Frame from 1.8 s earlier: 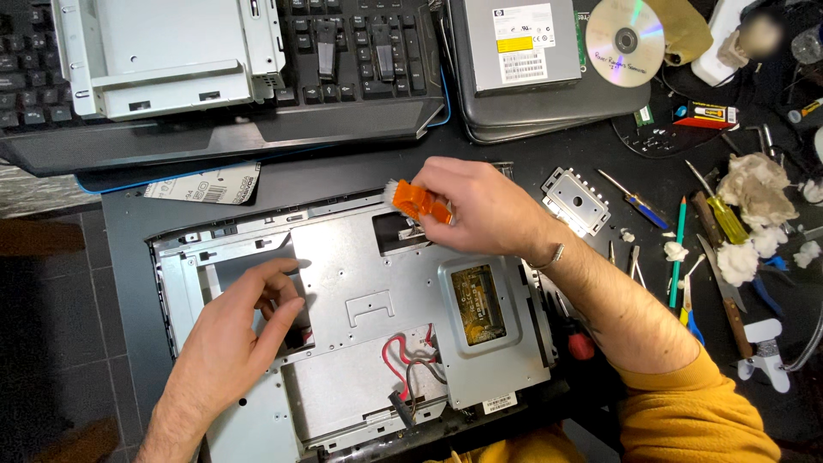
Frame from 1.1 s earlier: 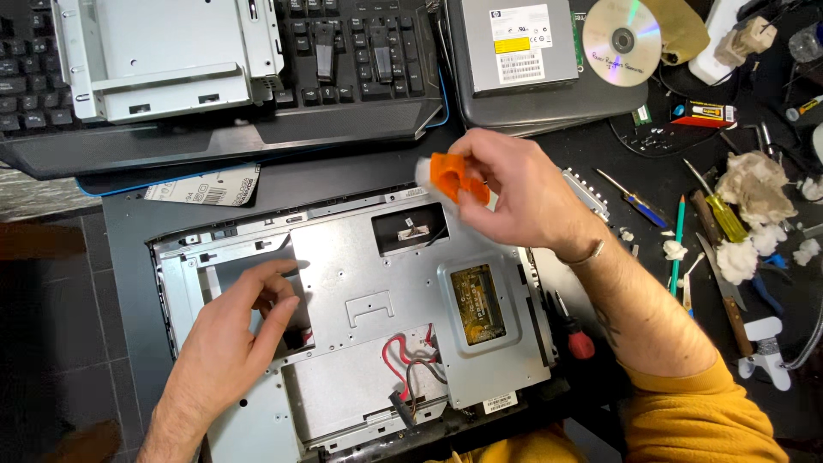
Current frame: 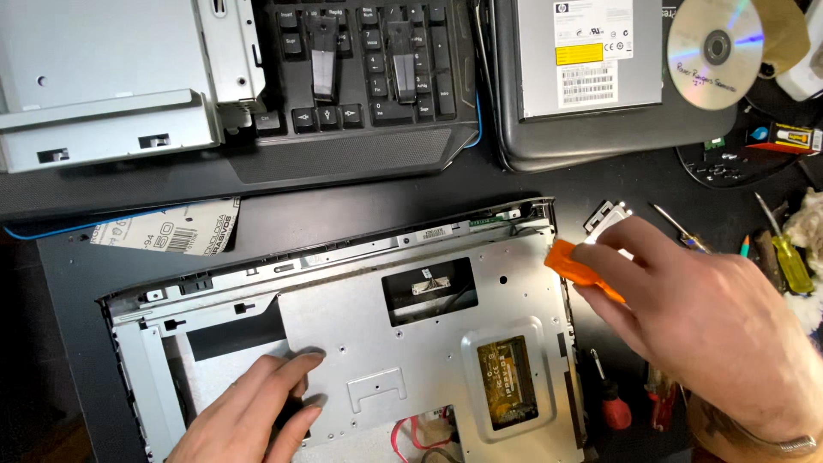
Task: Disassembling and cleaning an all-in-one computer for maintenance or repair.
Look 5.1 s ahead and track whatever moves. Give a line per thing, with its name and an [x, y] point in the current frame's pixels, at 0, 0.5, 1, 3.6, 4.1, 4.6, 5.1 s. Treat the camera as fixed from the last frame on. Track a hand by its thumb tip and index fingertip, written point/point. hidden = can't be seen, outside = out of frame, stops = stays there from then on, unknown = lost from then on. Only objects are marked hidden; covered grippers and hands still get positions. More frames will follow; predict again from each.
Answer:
orange brush with white bristles: [576, 269] [662, 326] [672, 346] [635, 316] stops
clear tester screwdriver with red cap: [663, 307] [663, 307] [663, 307] [678, 346] [790, 356] [597, 353] [528, 325]
left hand: [312, 405]/[321, 355] [297, 406]/[301, 339] [288, 428]/[287, 377] unknown
right hand: [587, 287]/[585, 260] [667, 342]/[685, 328] [665, 360]/[688, 357] [673, 377]/[683, 379] [801, 400]/[801, 386] [572, 348]/[559, 341] [486, 318]/[474, 322]

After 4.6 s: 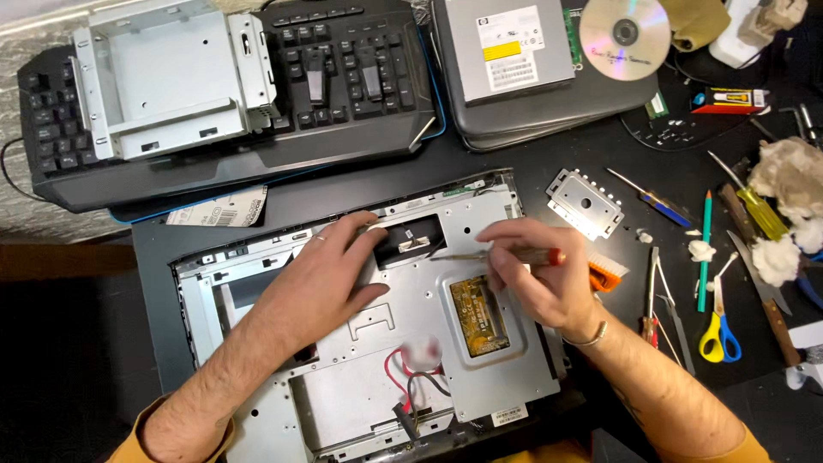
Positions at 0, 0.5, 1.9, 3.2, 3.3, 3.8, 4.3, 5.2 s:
clear tester screwdriver with red cap: [514, 256] [463, 243] [443, 248] [441, 243] [441, 245] [446, 243] [474, 249] [472, 239]
left hand: [379, 290]/[382, 235] [380, 304]/[379, 242] [387, 307]/[378, 257] [400, 314]/[380, 246] stops
right hand: [492, 252]/[484, 249] [431, 241]/[424, 246] [413, 248]/[415, 252] [408, 247]/[416, 248] [411, 248]/[418, 248] [413, 246]/[418, 249] [445, 241]/[448, 243] [439, 239]/[446, 241]

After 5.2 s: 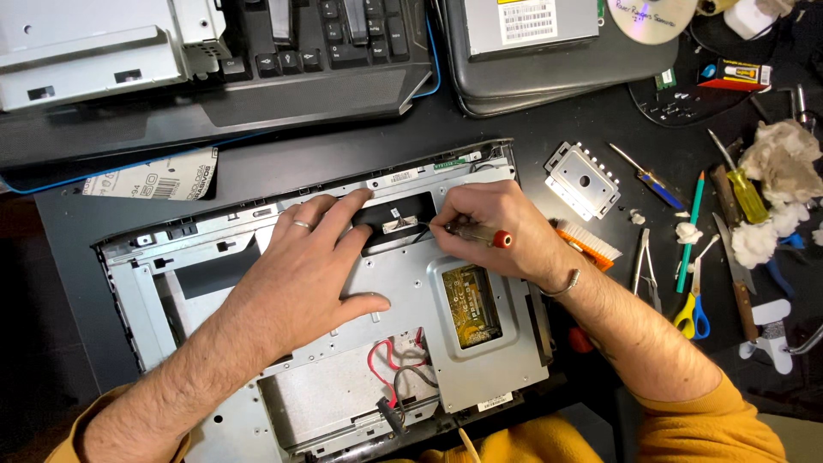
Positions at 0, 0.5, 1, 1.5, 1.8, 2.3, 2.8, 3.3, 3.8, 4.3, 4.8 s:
clear tester screwdriver with red cap: [473, 231] [472, 232] [470, 232] [471, 229] [471, 229] [476, 226] [474, 231] [473, 231] [473, 232] [449, 241] [443, 237]
left hand: [385, 310]/[364, 229] [387, 309]/[365, 249] [397, 301]/[371, 243] [396, 301]/[374, 244] [396, 301]/[374, 241] [395, 299]/[369, 250] [396, 298]/[378, 245] [397, 298]/[374, 245] [396, 296]/[374, 247] [392, 293]/[366, 253] [390, 294]/[365, 254]
right hand: [434, 228]/[443, 232] [434, 227]/[445, 233] [434, 230]/[444, 236] [433, 228]/[442, 235] [435, 227]/[441, 233] [439, 227]/[446, 234] [436, 228]/[445, 234] [438, 228]/[445, 234] [437, 229]/[446, 235] [407, 239]/[419, 244] [401, 236]/[414, 242]

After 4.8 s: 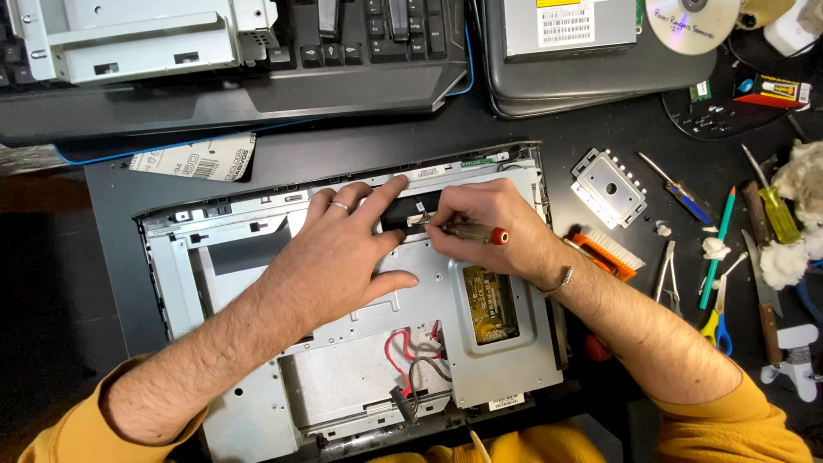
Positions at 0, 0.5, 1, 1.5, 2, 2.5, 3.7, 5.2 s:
clear tester screwdriver with red cap: [471, 231] [473, 232] [466, 234] [466, 234] [489, 233] [487, 237] [495, 226] [498, 212]
left hand: [414, 284]/[391, 244] [414, 284]/[389, 247] [405, 243]/[402, 174] [399, 248]/[394, 180] [398, 248]/[394, 182] [396, 250]/[394, 184] [437, 260]/[412, 206] [414, 265]/[388, 226]
right hand: [430, 228]/[442, 234] [431, 229]/[445, 234] [429, 230]/[436, 228] [429, 230]/[437, 230] [449, 223]/[457, 221] [452, 227]/[457, 224] [458, 221]/[470, 225] [459, 214]/[466, 221]

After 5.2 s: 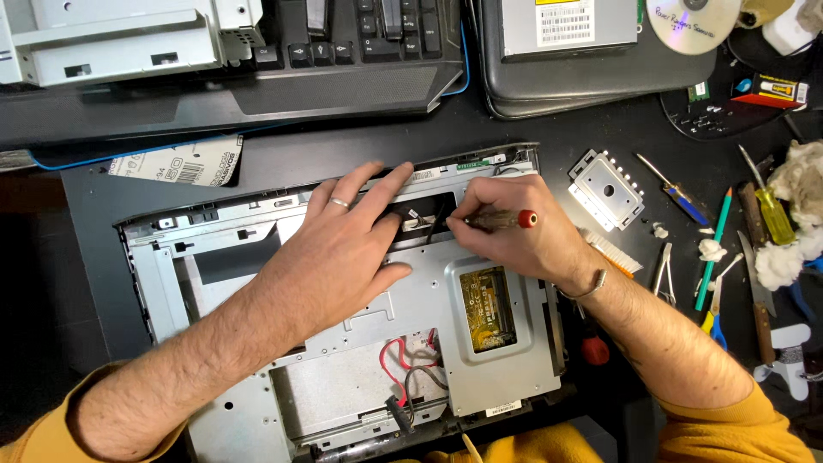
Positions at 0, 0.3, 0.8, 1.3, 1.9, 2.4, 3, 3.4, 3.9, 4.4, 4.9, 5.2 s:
clear tester screwdriver with red cap: [495, 220] [489, 231] [610, 264] [630, 403] [555, 403] [549, 397] [554, 401] [557, 392] [561, 389] [561, 392] [553, 393] [550, 400]
opened all-in-one computer with metal chassis: [352, 314] [352, 314] [352, 314] [352, 314] [366, 316] [366, 316] [368, 327] [369, 334] [373, 319] [374, 321] [363, 352] [357, 381]
left hand: [408, 274]/[381, 234] [359, 294]/[347, 245] [178, 357]/[149, 307] [227, 429]/[182, 365] [300, 358]/[291, 316] [304, 356]/[306, 329] [304, 382]/[293, 345] outside [293, 447]/outside [303, 445]/outside outside outside
right hand: [454, 222]/[462, 229] [455, 227]/[462, 234] [531, 245]/[549, 243] [582, 356]/[572, 355] [503, 400]/[532, 383] [500, 394]/[524, 378] [504, 404]/[533, 379] [506, 405]/[538, 371] [515, 402]/[544, 375] [516, 401]/[545, 371] [508, 401]/[536, 368] [502, 403]/[535, 368]

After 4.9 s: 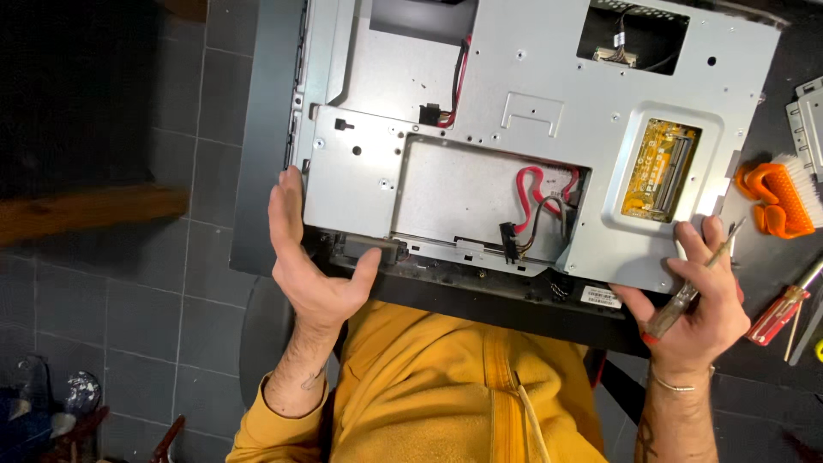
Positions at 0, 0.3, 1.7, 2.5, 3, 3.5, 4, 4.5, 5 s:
clear tester screwdriver with red cap: [687, 293] [681, 297] [763, 441] [703, 397] [700, 392] [695, 383] [677, 370] [660, 348] [692, 376]
opened all-in-one computer with metal chassis: [527, 134] [521, 147] [556, 162] [538, 169] [538, 167] [533, 158] [514, 139] [505, 122] [526, 145]
left hand: [376, 244]/[275, 192] [325, 257]/[274, 200] [467, 383]/[475, 350] [396, 263]/[348, 243] [395, 262]/[348, 251] [396, 260]/[350, 253] [399, 259]/[350, 250] [398, 255]/[349, 244] [401, 262]/[350, 241]
right hand: [620, 290]/[675, 263] [616, 286]/[678, 259] [752, 440]/[762, 396] [694, 381]/[702, 360] [691, 374]/[697, 353] [687, 365]/[695, 347] [668, 346]/[687, 334] [650, 328]/[671, 316] [641, 354]/[703, 344]

